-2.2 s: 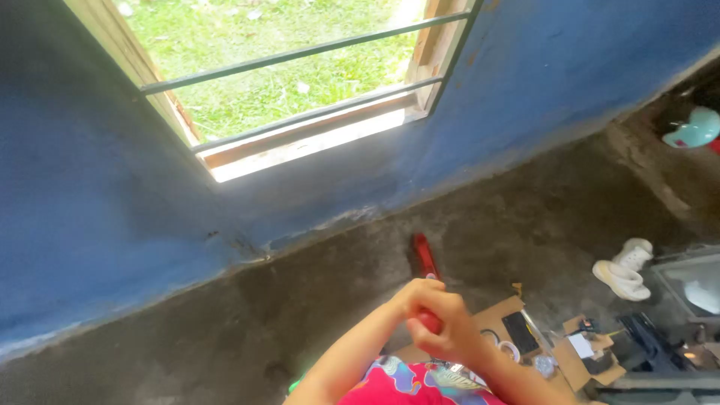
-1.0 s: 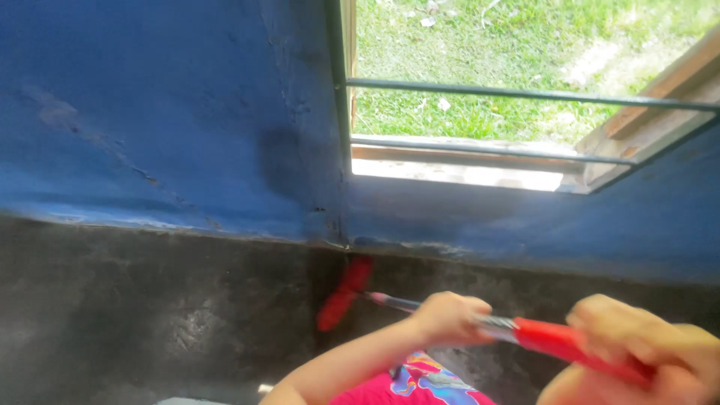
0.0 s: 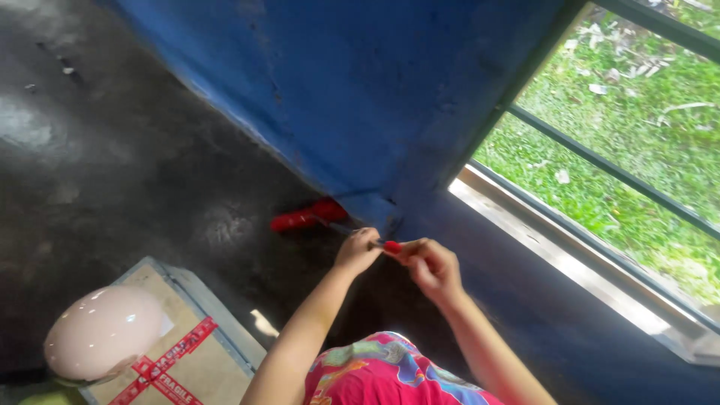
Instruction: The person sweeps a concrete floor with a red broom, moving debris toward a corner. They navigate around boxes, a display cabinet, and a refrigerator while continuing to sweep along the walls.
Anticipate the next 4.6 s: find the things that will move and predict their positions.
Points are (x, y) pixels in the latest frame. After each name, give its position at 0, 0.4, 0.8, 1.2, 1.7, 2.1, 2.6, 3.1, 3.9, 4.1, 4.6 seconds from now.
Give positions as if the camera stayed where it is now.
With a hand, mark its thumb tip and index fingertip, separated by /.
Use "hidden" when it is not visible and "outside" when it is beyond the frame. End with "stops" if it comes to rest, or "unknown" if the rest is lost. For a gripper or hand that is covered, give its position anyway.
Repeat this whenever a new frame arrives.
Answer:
red broom: (351, 233) (368, 275) (308, 216) (338, 220) (321, 235) (293, 217) (262, 198) (306, 240) (358, 176) (356, 162) (286, 130)
left hand: (381, 247)/(379, 240) (405, 281)/(403, 272) (337, 235)/(337, 226) (390, 204)/(379, 217) (340, 232)/(339, 244) (318, 221)/(310, 219) (327, 204)/(314, 203) (348, 251)/(340, 247) (394, 176)/(394, 169) (379, 181)/(384, 174) (326, 157)/(322, 153)
right hand: (412, 255)/(414, 269) (377, 249)/(386, 261) (343, 256)/(352, 265) (440, 164)/(446, 176) (371, 229)/(391, 228) (326, 229)/(339, 228) (321, 197)/(323, 201) (302, 207)/(318, 216) (438, 152)/(439, 154) (378, 127)/(386, 136) (335, 136)/(334, 140)

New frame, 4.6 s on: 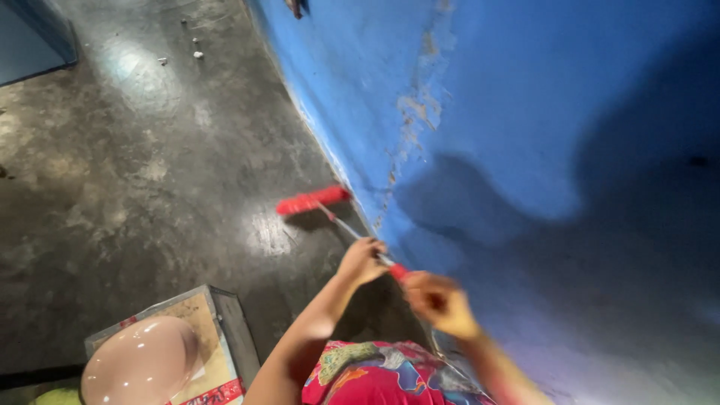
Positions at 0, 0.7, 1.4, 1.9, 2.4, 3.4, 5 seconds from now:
red broom: (357, 236) (320, 219) (299, 253) (295, 171) (304, 215) (202, 207) (293, 142)
left hand: (390, 267)/(387, 260) (354, 249)/(348, 244) (351, 261)/(345, 254) (339, 188)/(329, 185) (330, 200)/(324, 186) (250, 208)/(247, 190) (341, 169)/(342, 157)
right hand: (414, 300)/(410, 300) (342, 265)/(347, 277) (319, 213)/(332, 236) (344, 184)/(346, 195) (330, 138)/(349, 141) (241, 138)/(249, 145) (371, 75)/(371, 97)

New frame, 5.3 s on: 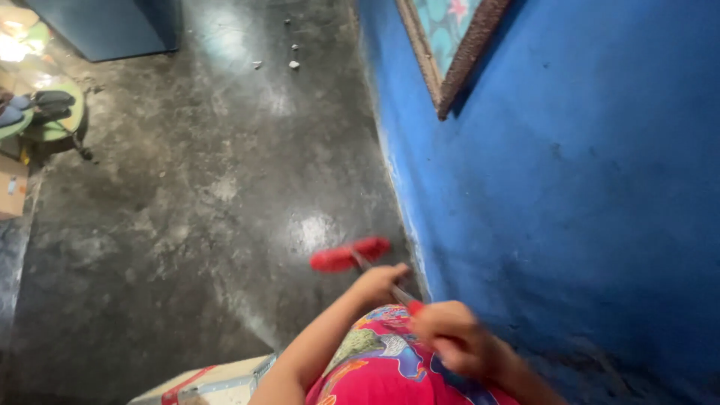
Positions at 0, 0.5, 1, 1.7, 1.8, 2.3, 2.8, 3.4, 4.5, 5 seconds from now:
red broom: (371, 271) (407, 268) (384, 235) (340, 224) (325, 236) (295, 177) (302, 202) (231, 183) (64, 253) (93, 242)
left hand: (398, 296)/(411, 277) (447, 309)/(445, 296) (397, 274)/(410, 263) (411, 258)/(403, 245) (390, 258)/(385, 243) (336, 191)/(325, 197) (346, 177)/(334, 158) (267, 162)/(257, 156) (134, 220)/(128, 223) (128, 218)/(129, 224)
right hand: (444, 342)/(430, 345) (512, 323)/(501, 338) (427, 307)/(424, 312) (416, 199)/(411, 227) (389, 197)/(388, 219) (316, 215)/(314, 217) (368, 39)/(349, 71) (271, 122)/(274, 133) (66, 149)/(88, 150) (48, 175)/(65, 172)

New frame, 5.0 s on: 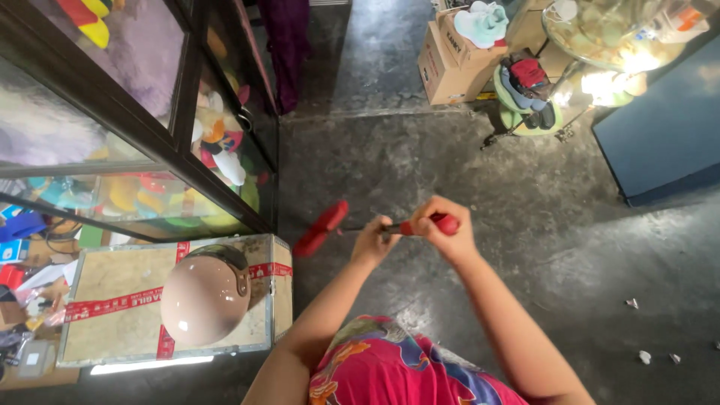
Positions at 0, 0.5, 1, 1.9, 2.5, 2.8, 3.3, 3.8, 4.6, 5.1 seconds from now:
red broom: (362, 230) (363, 217) (430, 257) (371, 189) (347, 150) (389, 123) (376, 97) (432, 53) (404, 51) (427, 31)
left hand: (395, 231)/(390, 230) (409, 220)/(399, 224) (467, 276)/(462, 272) (421, 214)/(414, 215) (384, 176)/(385, 177) (427, 155)/(427, 157) (408, 131)/(405, 128) (465, 103)/(465, 107) (420, 108)/(424, 107) (445, 107)/(454, 103)
right hand: (415, 222)/(421, 229) (476, 229)/(470, 236) (483, 258)/(490, 271) (428, 177)/(425, 195) (418, 142)/(414, 159) (440, 94)/(440, 114) (460, 60)/(456, 80) (491, 14)/(488, 30) (452, 20)/(440, 42) outside/(488, 1)

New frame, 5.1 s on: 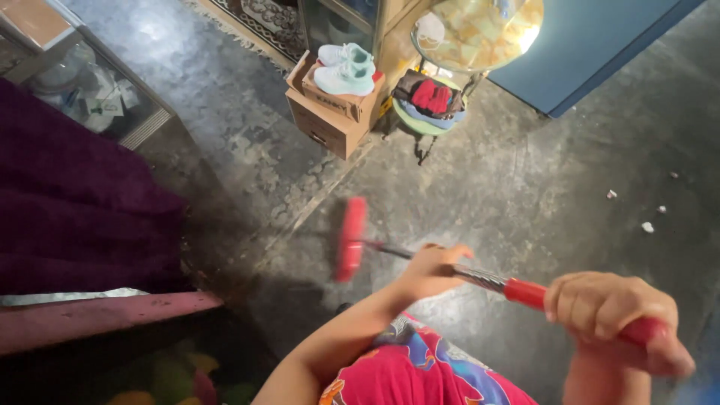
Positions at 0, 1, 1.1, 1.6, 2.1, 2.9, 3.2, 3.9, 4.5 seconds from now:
red broom: (409, 256) (380, 227) (337, 218) (289, 183) (349, 182) (405, 235) (397, 239) (391, 159) (406, 136)
left hand: (460, 277)/(465, 265) (434, 238)/(441, 219) (386, 227)/(396, 210) (334, 200)/(331, 185) (393, 212)/(399, 205) (448, 268)/(461, 266) (435, 265)/(434, 258) (418, 191)/(435, 182) (430, 182)/(448, 175)
right hand: (671, 354)/(591, 334) (589, 221)/(562, 234) (510, 198)/(494, 207) (360, 177)/(358, 199) (438, 188)/(425, 209) (662, 299)/(613, 303) (536, 265)/(521, 287) (493, 194)/(468, 210) (505, 174)/(471, 188)

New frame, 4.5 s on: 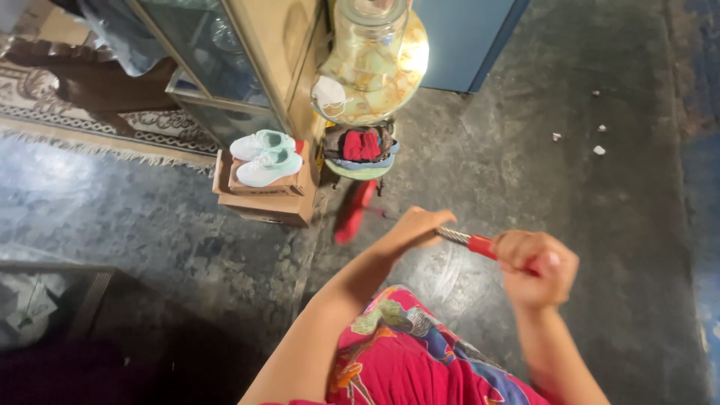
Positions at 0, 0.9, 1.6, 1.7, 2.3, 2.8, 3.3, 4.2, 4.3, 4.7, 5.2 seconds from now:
red broom: (403, 220) (393, 224) (437, 254) (418, 253) (523, 237) (487, 284) (545, 238) (490, 205) (508, 194) (568, 188) (580, 174)
left hand: (437, 235)/(449, 220) (437, 241)/(431, 238) (481, 274)/(477, 266) (463, 271)/(463, 257) (536, 256)/(544, 249) (518, 291)/(532, 277) (555, 257)/(562, 249) (504, 239)/(517, 228) (516, 232)/(526, 223) (595, 228)/(595, 215) (590, 200)/(585, 199)
right hand: (549, 256)/(515, 271) (536, 258)/(517, 272) outside/(636, 328) (660, 300)/(599, 306) (639, 290)/(626, 308) (703, 287)/(680, 300) (645, 292)/(641, 311) (609, 222)/(602, 247) (602, 211)/(599, 238) outside outside

